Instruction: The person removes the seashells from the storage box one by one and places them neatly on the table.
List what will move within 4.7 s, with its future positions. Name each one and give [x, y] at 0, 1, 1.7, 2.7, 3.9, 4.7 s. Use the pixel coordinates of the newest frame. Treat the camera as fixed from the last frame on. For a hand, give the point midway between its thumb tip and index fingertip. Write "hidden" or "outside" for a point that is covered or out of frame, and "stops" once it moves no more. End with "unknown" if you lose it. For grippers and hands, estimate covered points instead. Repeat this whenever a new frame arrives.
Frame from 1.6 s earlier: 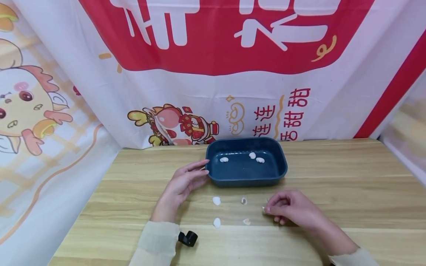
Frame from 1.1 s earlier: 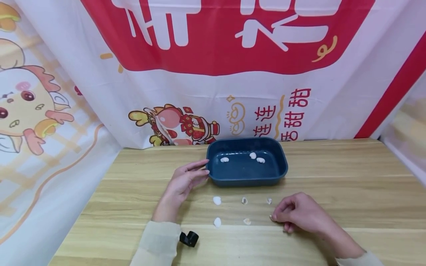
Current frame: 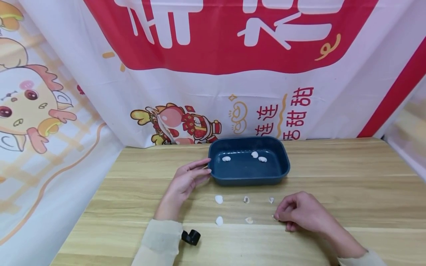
right hand: [273, 216] [273, 217] [252, 162] [226, 157] stops

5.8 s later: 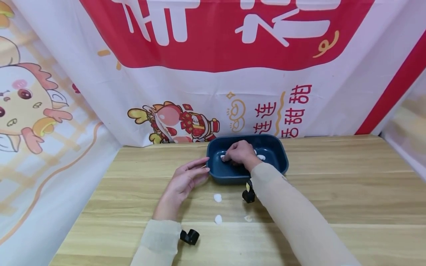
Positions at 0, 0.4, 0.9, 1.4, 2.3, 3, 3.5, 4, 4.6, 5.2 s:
white oval seashell: [223, 157] [225, 154] [224, 178] [226, 214] [220, 247] stops
right hand: [222, 157] [225, 153] [225, 175] [226, 213] [218, 245] [217, 244] stops

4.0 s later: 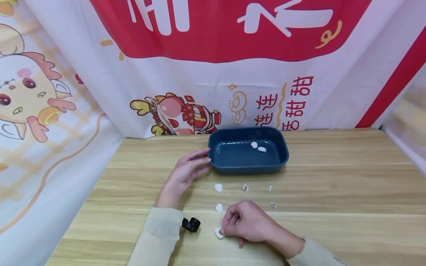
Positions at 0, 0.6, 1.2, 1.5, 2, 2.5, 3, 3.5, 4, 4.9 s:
white oval seashell: [262, 149] [262, 149] [262, 149] [262, 149] [262, 149] hidden hidden hidden [251, 152] [248, 153]
right hand: [218, 230] [217, 231] [218, 229] [226, 210] [256, 159] [251, 139] [251, 145] [253, 150] [250, 151] [248, 153]

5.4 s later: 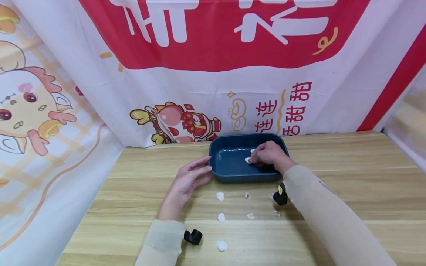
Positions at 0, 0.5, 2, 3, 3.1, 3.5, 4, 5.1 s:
white oval seashell: [248, 160] [248, 159] [255, 199] [253, 239] stops
right hand: [247, 158] [248, 157] [256, 196] [252, 235] [253, 235] [254, 236] [254, 237] [255, 230]

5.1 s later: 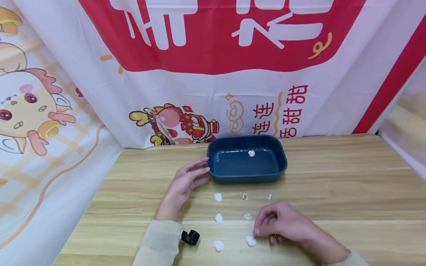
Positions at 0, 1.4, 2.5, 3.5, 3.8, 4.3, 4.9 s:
right hand: [251, 230] [254, 160] [249, 153] stops

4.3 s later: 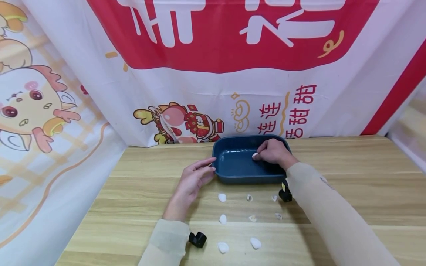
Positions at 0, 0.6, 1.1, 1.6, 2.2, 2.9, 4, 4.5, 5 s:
white round seashell: [255, 156] [256, 156] [252, 150] [259, 153] [279, 176] [284, 219] [285, 237] stops
right hand: [253, 155] [252, 155] [249, 148] [257, 149] [277, 172] [281, 216] [284, 235] stops

